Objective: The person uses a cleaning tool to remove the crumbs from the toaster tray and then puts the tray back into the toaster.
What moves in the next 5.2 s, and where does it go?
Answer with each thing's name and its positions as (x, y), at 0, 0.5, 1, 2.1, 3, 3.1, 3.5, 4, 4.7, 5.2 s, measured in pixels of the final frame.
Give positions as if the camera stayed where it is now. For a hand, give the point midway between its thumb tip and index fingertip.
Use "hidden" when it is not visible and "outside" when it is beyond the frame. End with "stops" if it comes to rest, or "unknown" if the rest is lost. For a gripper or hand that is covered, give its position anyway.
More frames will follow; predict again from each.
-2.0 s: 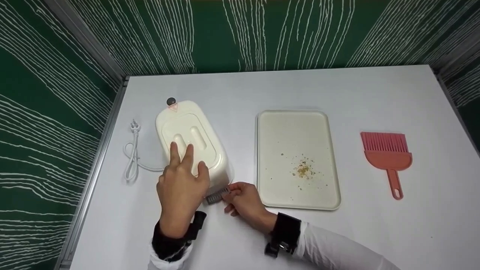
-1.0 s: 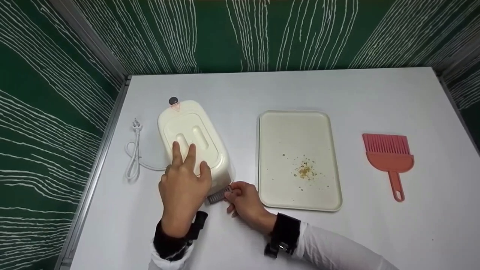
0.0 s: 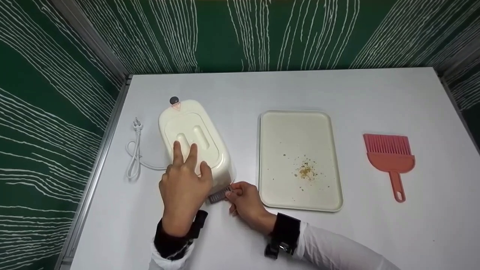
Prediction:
right hand: (237, 190) (234, 191) (235, 191) (235, 191) (235, 190) (235, 190) (235, 189) (235, 190) (237, 193) (243, 206)

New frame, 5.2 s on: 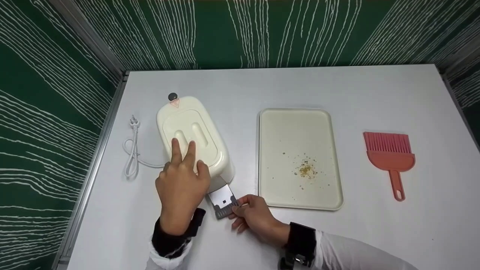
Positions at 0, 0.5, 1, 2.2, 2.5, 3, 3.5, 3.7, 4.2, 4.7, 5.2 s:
toaster crumb tray with gray handle: (223, 202) (225, 204) (219, 195) stops
right hand: (243, 205) (245, 209) (237, 194) (234, 188) stops

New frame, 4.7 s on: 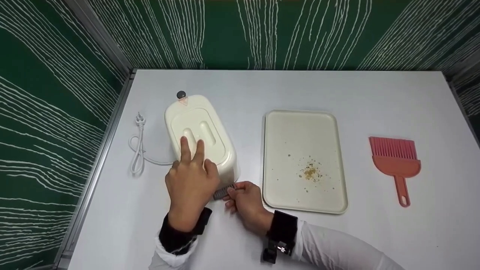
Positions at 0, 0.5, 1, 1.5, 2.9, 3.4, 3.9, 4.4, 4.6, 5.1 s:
left hand: (213, 148) (213, 147) (187, 110) (195, 106) stops

